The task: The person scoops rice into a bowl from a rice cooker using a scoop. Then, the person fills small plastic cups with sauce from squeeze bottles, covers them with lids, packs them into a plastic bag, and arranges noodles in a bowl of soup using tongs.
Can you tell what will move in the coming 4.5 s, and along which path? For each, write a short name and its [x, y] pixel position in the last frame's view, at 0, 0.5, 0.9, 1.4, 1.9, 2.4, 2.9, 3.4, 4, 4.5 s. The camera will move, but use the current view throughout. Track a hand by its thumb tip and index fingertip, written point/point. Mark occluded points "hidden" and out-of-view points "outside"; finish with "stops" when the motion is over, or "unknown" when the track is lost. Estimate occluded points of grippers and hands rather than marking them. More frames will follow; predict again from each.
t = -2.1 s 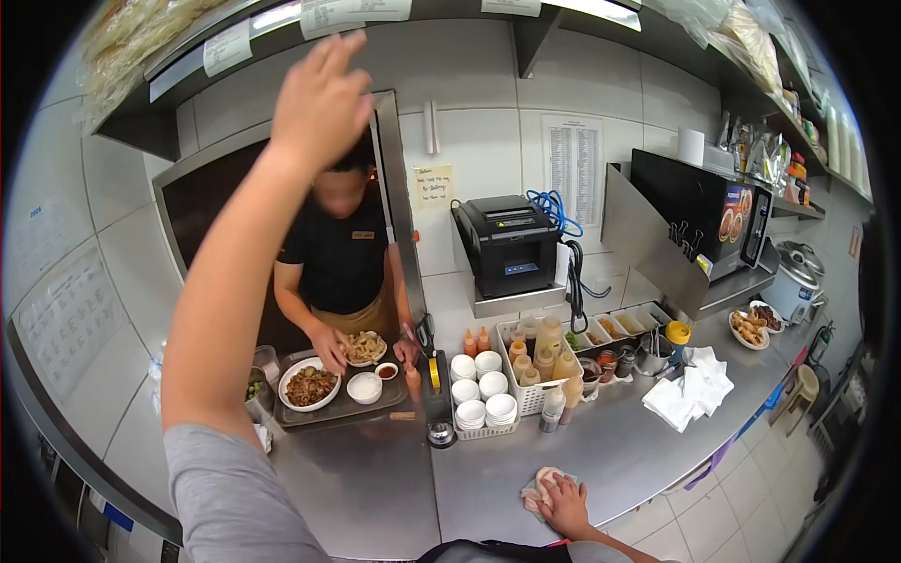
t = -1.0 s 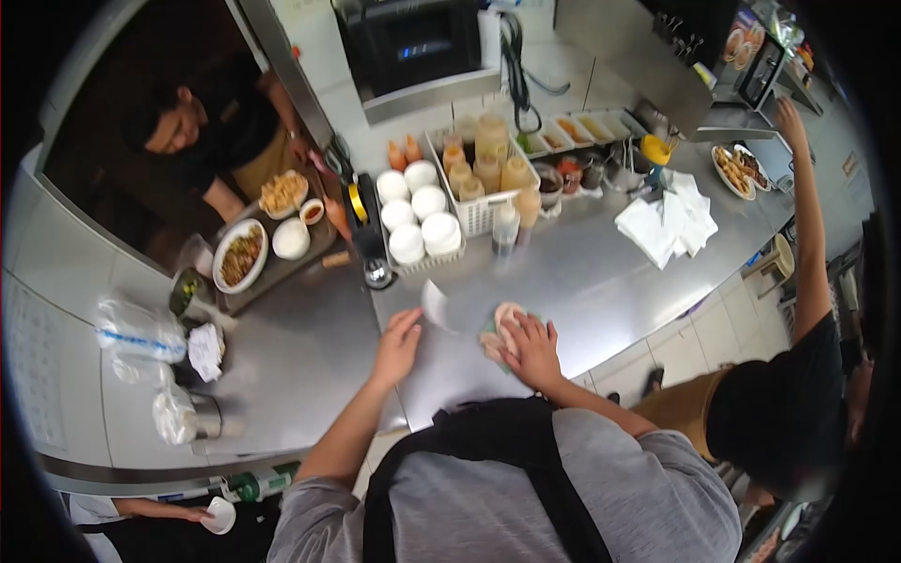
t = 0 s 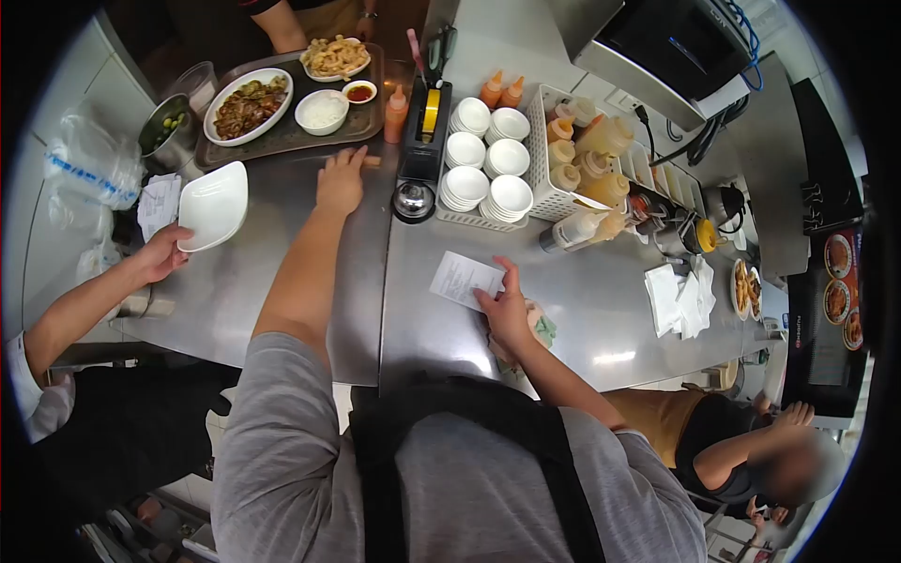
white paper order ticket: [466, 280] [476, 284] [474, 282] [474, 283] [475, 282] [477, 285] [491, 276] hidden hidden hidden
wooden clothespin: [366, 162] [458, 241] [474, 236] stops
pink and green cloth: [524, 335] [524, 335] [524, 335] [524, 335] [524, 335] [524, 335] [524, 335] [530, 359] stops
left hand: [354, 170]/[360, 156] [448, 273]/[449, 249] [464, 307]/[467, 270] [465, 308]/[465, 270] [464, 312]/[465, 269] [464, 315]/[464, 270] [478, 276]/[483, 253] unknown
right hand: [478, 284]/[489, 261] [484, 316]/[486, 293] [489, 295]/[489, 290] [494, 295]/[492, 288] [492, 303]/[488, 294] [492, 290]/[490, 278] [501, 318]/[513, 274] [528, 348]/[538, 331] [532, 342]/[538, 330] [573, 271]/[582, 254]

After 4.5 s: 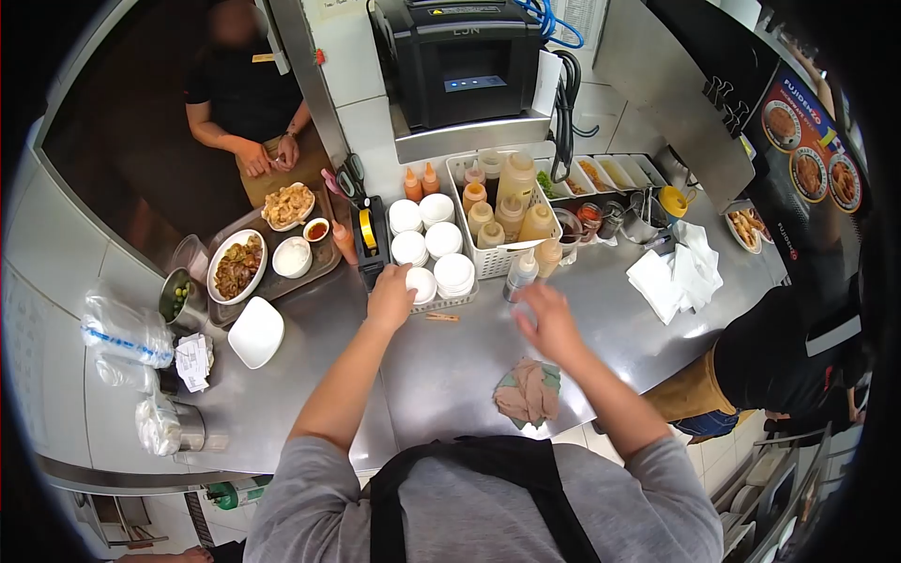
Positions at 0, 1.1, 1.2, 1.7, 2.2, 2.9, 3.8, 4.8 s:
pink and green cloth: [527, 393] [527, 393] [527, 393] [527, 393] [527, 393] [527, 393] [539, 397] [544, 399]
small white sauce bowl: [418, 284] [410, 380] [410, 378] [411, 379] [407, 378] [349, 329] stops
small red sauce squeeze bottle: hidden [444, 333] [447, 370] [441, 370] [447, 377] [476, 210] hidden hidden
left hand: [416, 290]/[411, 268] [425, 392]/[393, 358] [428, 395]/[396, 362] [424, 393]/[395, 363] [422, 389]/[392, 363] [354, 334]/[314, 319] [314, 331]/[309, 323] unknown
right hand: [516, 315]/[518, 297] [450, 360]/[448, 328] [448, 390]/[448, 357] [444, 391]/[451, 358] [433, 382]/[441, 369] [467, 217]/[480, 195] [510, 420]/[511, 408] [514, 420]/[515, 407]

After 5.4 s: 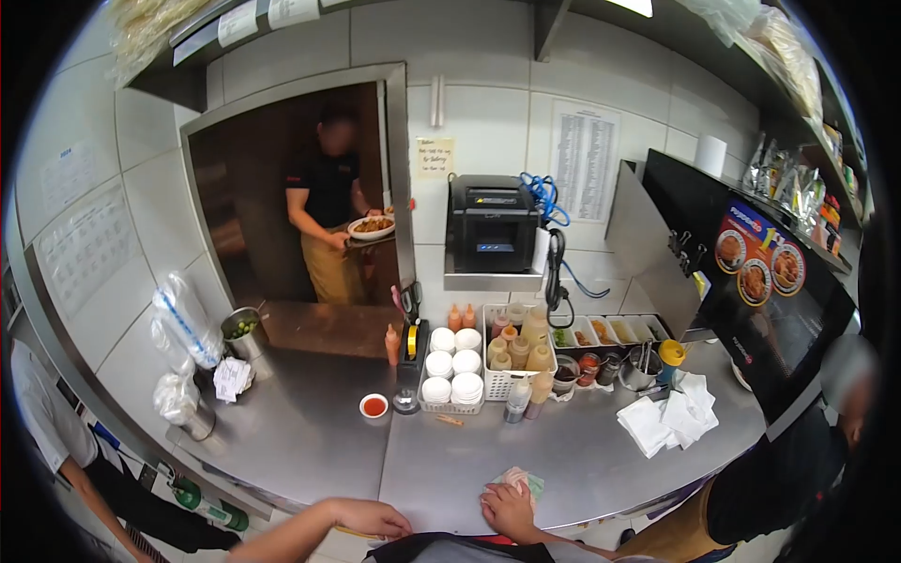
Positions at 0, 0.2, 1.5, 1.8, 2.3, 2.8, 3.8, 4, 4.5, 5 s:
pink and green cloth: [515, 491] [511, 492] [495, 488] [494, 486] [497, 489] stops
clear plastic sauce cup: hidden hidden hidden hidden hidden hidden [337, 517] [355, 485] [364, 472] [365, 471]
clear plastic sauce cup: hidden hidden hidden hidden hidden hidden [375, 506] [422, 478] [427, 453] [427, 453]
left hand: [402, 536]/[407, 543] [358, 524]/[364, 525] [368, 547]/[365, 543] [368, 547]/[365, 542] [368, 544]/[364, 539] [365, 532]/[361, 525] [330, 497]/[347, 502] [361, 494]/[359, 478] [374, 487]/[361, 456] [374, 485]/[364, 468]
right hand: [485, 506]/[484, 499] [485, 506]/[483, 498] [470, 497]/[483, 483] [469, 497]/[480, 482] unknown

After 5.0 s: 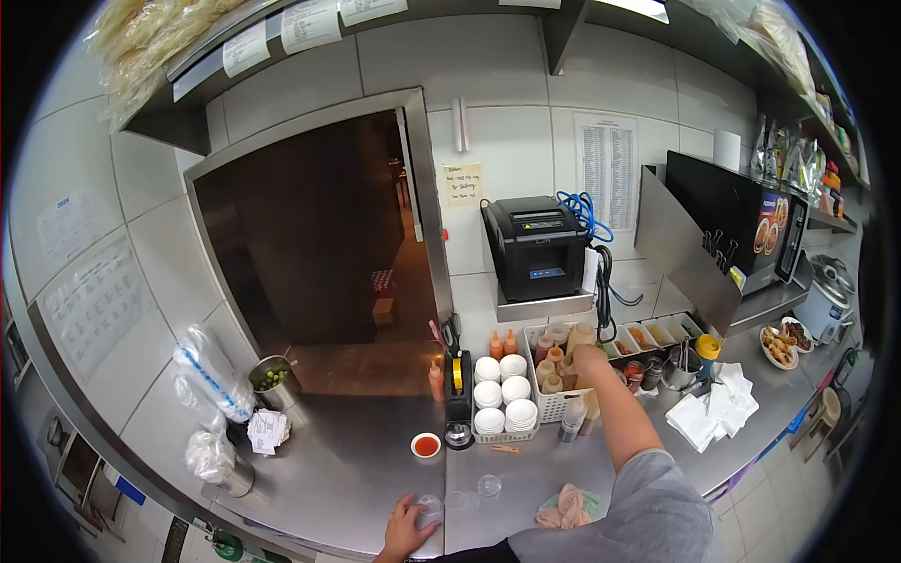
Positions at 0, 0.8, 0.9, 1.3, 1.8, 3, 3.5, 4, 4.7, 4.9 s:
large squeeze bottle of tan sauce: [580, 345] [581, 345] [578, 342] [581, 354] [510, 483] [480, 535] [549, 488] [560, 477] [547, 495] [535, 404]
clear plastic sauce cup: [489, 486] [489, 486] [489, 486] [489, 486] [489, 486] [489, 486] [489, 485] [495, 484] [497, 497] [501, 503]
left hand: [438, 525]/[426, 510] [435, 522]/[423, 513] [434, 522]/[423, 513] [434, 521]/[422, 514] [428, 518]/[413, 500] [430, 524]/[409, 494] [492, 497]/[486, 469] [493, 495]/[490, 477] [500, 511]/[496, 482] [502, 524]/[490, 479]
right hand: [563, 376]/[575, 365] [570, 351]/[598, 333] [565, 353]/[591, 330] [578, 369]/[587, 334] [516, 506]/[517, 463] [461, 545]/[475, 519] [535, 506]/[536, 475] [549, 492]/[542, 473] [542, 494]/[543, 476] [531, 428]/[541, 379]

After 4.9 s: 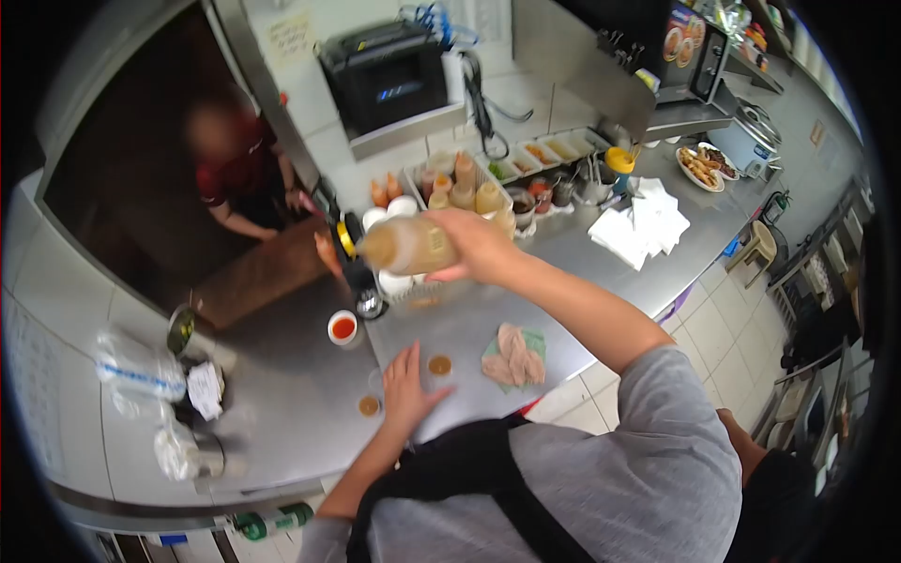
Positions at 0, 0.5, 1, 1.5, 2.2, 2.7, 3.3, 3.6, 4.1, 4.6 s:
large squeeze bottle of tan sauce: [427, 245] [458, 167] [469, 168] stops
clear plastic sauce cup: [439, 365] [439, 365] [442, 369] [445, 385] stops
clear round plastic lid: [412, 380] [412, 380] [412, 380] [412, 380] [450, 379] stops
left hand: [449, 390]/[416, 345] [449, 392]/[419, 349] [454, 385]/[424, 343] [435, 417]/[421, 369] [456, 388]/[442, 362] [463, 400]/[443, 369] [459, 401]/[443, 371] stops
right hand: [433, 275]/[423, 213] [451, 190]/[454, 164] [454, 381]/[445, 340] [452, 398]/[445, 374] [460, 379]/[452, 373] [461, 397]/[447, 380] [461, 394]/[451, 377] [453, 385]/[456, 377] [466, 392]/[460, 387] [453, 384]/[451, 374]

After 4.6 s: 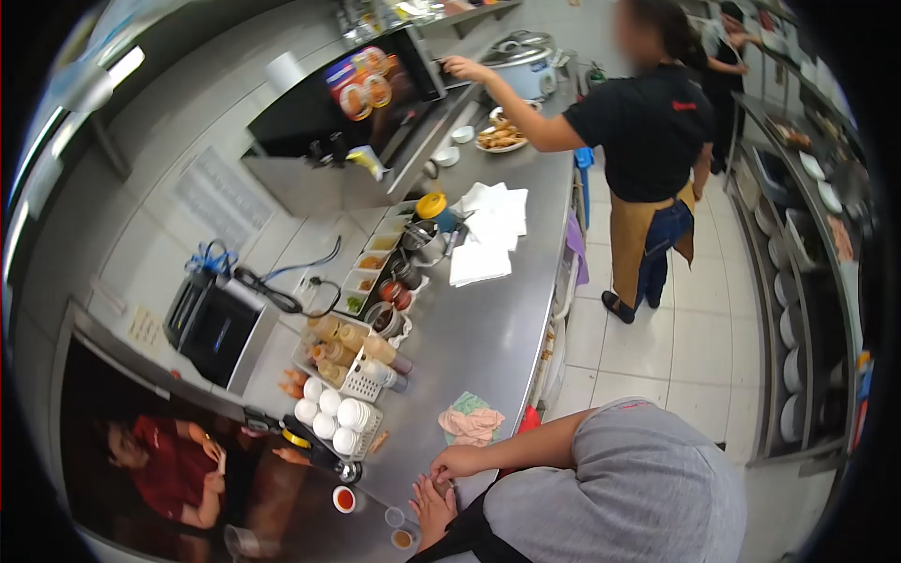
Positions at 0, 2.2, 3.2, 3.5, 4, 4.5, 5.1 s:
clear plastic sauce cup: [403, 538] hidden [401, 538] [406, 533] [422, 506] stops
clear plastic sauce cup: [441, 486] hidden [423, 465] stops
clear round plastic lid: [394, 517] [394, 517] [394, 517] [394, 517] [412, 508] stops
clear round plastic lid: [441, 484] hidden [422, 465] stops

